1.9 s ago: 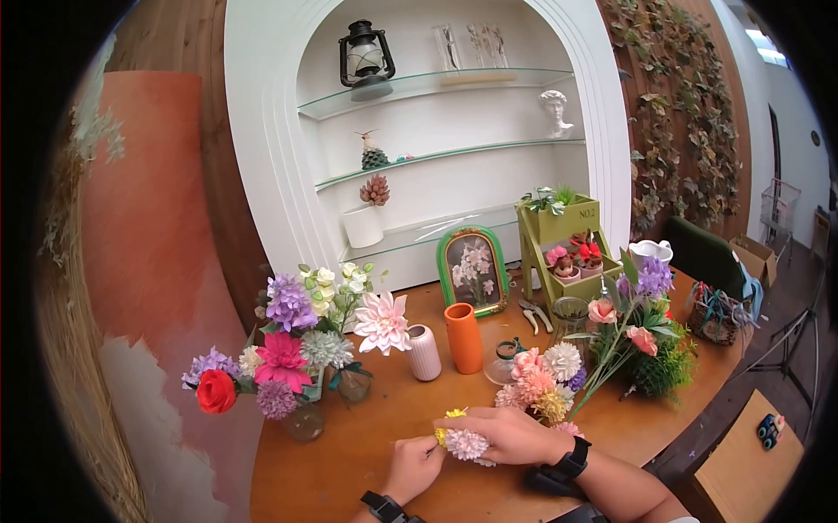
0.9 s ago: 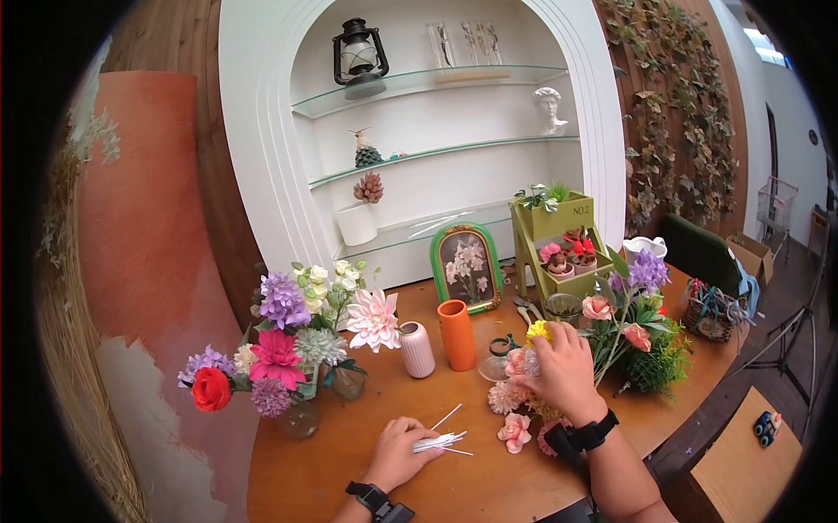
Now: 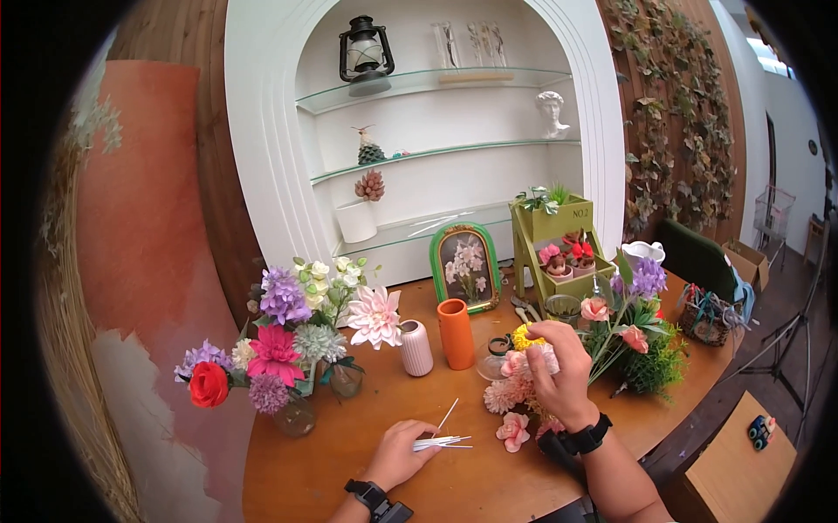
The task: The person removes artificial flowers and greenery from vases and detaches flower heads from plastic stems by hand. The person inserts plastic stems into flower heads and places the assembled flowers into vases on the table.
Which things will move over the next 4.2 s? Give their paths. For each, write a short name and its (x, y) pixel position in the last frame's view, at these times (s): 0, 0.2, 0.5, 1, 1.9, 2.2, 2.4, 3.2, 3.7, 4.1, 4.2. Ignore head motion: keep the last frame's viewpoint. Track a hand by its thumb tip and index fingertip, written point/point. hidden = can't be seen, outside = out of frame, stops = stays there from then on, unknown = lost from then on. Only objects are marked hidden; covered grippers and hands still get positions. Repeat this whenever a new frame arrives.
pale pink dahlia with stem: (375, 316) (375, 316) (375, 316) (388, 313) (581, 185) (567, 216) (535, 229) (508, 319) stops
left hand: (438, 446)/(435, 433) (438, 446)/(436, 431) (439, 444)/(436, 430) (430, 429)/(426, 420) (411, 416)/(406, 400) (413, 417)/(408, 402) (413, 418)/(408, 402) (418, 420)/(412, 402) (417, 418)/(409, 404) (421, 424)/(419, 410) (423, 425)/(420, 411)
right hand: (523, 351)/(531, 330) (518, 361)/(517, 351) (449, 372)/(454, 355) (397, 333)/(407, 324) (542, 274)/(555, 277) (562, 292)/(573, 288) (548, 301)/(559, 292) (511, 332)/(525, 322) (358, 359)/(382, 334) (319, 366)/(344, 340) (324, 359)/(346, 333)

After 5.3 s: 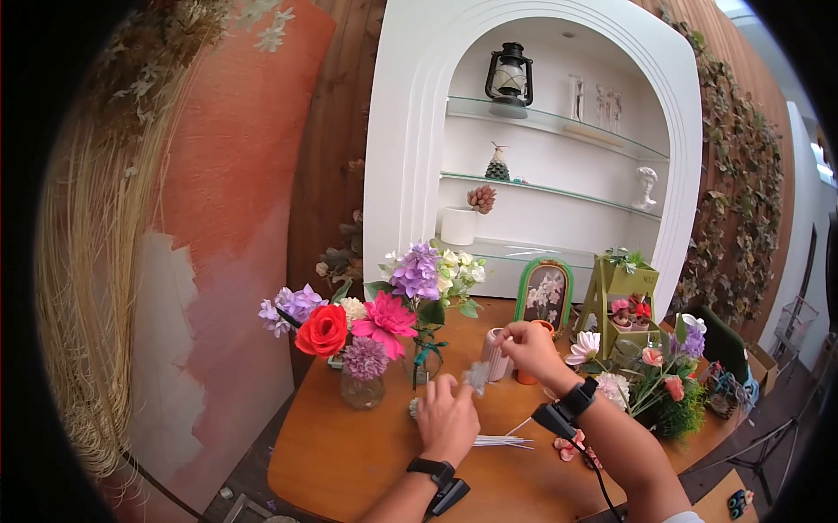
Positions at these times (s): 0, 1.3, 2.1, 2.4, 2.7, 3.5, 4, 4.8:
blue-green pompom flowers: (445, 395) (524, 424) (525, 418) (534, 424) (541, 420) (563, 398) (547, 417) hidden
white plastic stems: (499, 441) hidden hidden hidden hidden (514, 436) stops
left hand: (468, 403)/(471, 392) (501, 423)/(507, 411) (501, 438)/(500, 445) (513, 438)/(509, 447) (514, 434)/(511, 442) (497, 445)/(491, 430) (498, 440)/(493, 430) (494, 419)/(488, 415)
right hand: (500, 343)/(499, 344) (548, 410)/(540, 414) (546, 418)/(540, 401) (538, 429)/(536, 412) (548, 420)/(551, 405) (564, 411)/(569, 388) (546, 429)/(549, 405) (444, 353)/(472, 316)

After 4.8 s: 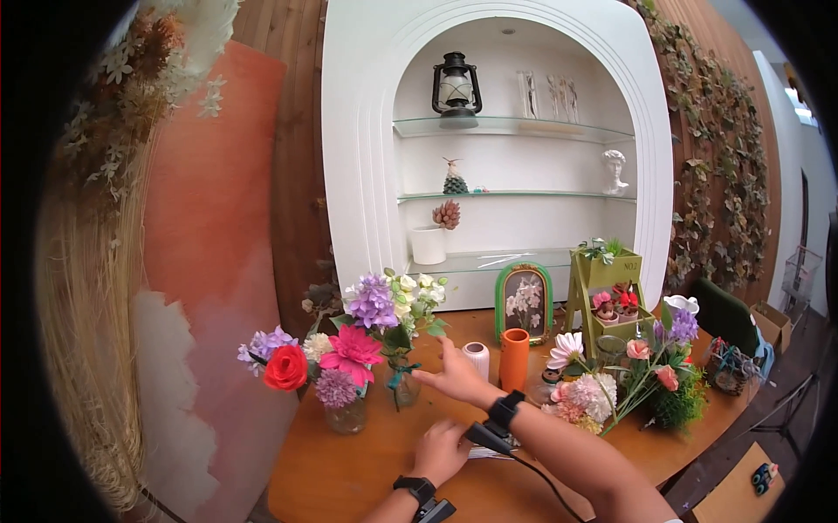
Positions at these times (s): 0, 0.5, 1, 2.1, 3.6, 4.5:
purple and white flower bunch with leaves: (393, 301) (386, 302) (379, 297) (609, 200) (568, 354) (568, 354)
left hand: (472, 434)/(467, 430) (470, 434)/(469, 428) (468, 433)/(468, 426) (476, 435)/(471, 434) (460, 423)/(455, 424) (338, 407)/(296, 390)
right hand: (414, 375)/(440, 335) (379, 350)/(408, 316) (377, 344)/(392, 334) (583, 255)/(584, 263) (507, 418)/(506, 433) (520, 415)/(514, 434)

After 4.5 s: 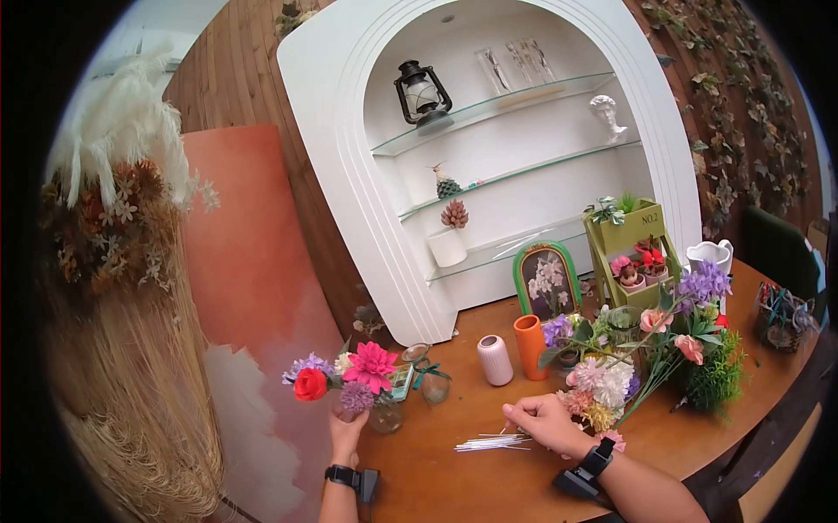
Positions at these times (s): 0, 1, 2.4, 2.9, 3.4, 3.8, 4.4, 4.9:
red rose, magenta dahlia and lilac bunch: (340, 373) (335, 359) (438, 371) (439, 383) (440, 383) (443, 384) (449, 373) (453, 369)
mauve pompom flower: (356, 396) (339, 373) (429, 402) (423, 421) (431, 417) (433, 415) (436, 398) (452, 382)
left hand: (368, 410)/(337, 401) (351, 372)/(343, 359) (474, 396)/(474, 387) (471, 413)/(488, 413) (476, 414)/(485, 406) (479, 414)/(485, 413) (479, 414)/(488, 411) (482, 415)/(472, 404)
right hand: (506, 409)/(508, 427) (502, 413)/(503, 428) (486, 450)/(481, 457) (487, 443)/(489, 444) (493, 433)/(500, 441) (497, 429)/(507, 439) (501, 422)/(501, 437) (500, 424)/(501, 439)

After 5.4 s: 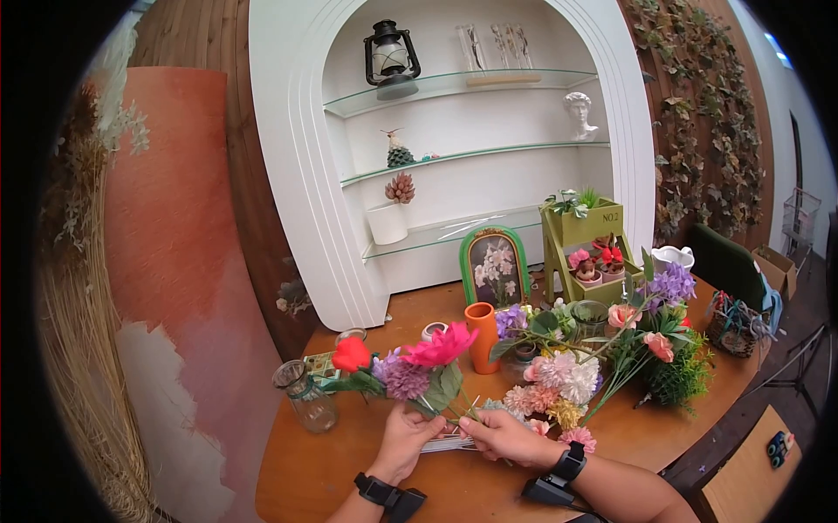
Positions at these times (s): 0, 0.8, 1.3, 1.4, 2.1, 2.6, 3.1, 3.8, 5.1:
red rose, magenta dahlia and lilac bunch: (406, 360) (413, 357) (412, 358) (416, 356) (414, 358) (417, 355) (419, 353) (422, 350) (416, 365)
mauve pompom flower: (405, 377) (413, 367) (414, 368) (421, 366) (413, 363) (410, 354) (417, 357) (422, 354) hidden
left hand: (443, 419)/(427, 400) (431, 411)/(413, 390) (430, 410)/(397, 387) (432, 410)/(394, 385) (407, 404)/(378, 389) (414, 401)/(427, 397) (418, 401)/(432, 416) (422, 404)/(422, 420) (415, 405)/(433, 391)
right hand: (462, 420)/(462, 439) (463, 417)/(465, 437) (458, 427)/(465, 438) (461, 422)/(465, 436) (464, 418)/(464, 439) (466, 415)/(469, 433) (467, 414)/(468, 435) (473, 407)/(473, 421) (468, 413)/(468, 436)

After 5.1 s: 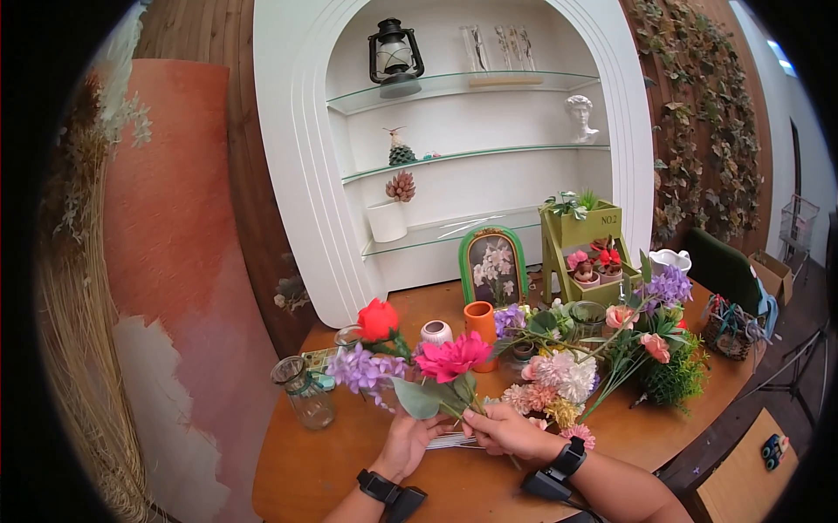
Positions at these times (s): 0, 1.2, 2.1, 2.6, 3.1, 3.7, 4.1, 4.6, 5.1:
red rose, magenta dahlia and lilac bunch: (416, 362) (400, 372) (553, 304) (531, 318) (524, 324) stops
mauve pompom flower: hidden hidden (444, 403) (446, 383) (462, 372) (499, 372) (427, 404) (427, 404) (437, 406)
left hand: (415, 402)/(432, 389) (436, 413)/(427, 396) (419, 395)/(437, 410) (415, 397)/(434, 402) (425, 404)/(431, 395) (426, 405)/(432, 403) (422, 405)/(425, 402) (409, 404)/(403, 392) (422, 411)/(424, 407)
right hand: (468, 411)/(467, 434) (467, 415)/(471, 438) (534, 342)/(519, 345) (481, 386)/(475, 413) (467, 408)/(463, 405) (488, 389)/(490, 356) (482, 397)/(489, 363) (478, 399)/(473, 387) (478, 399)/(471, 399)

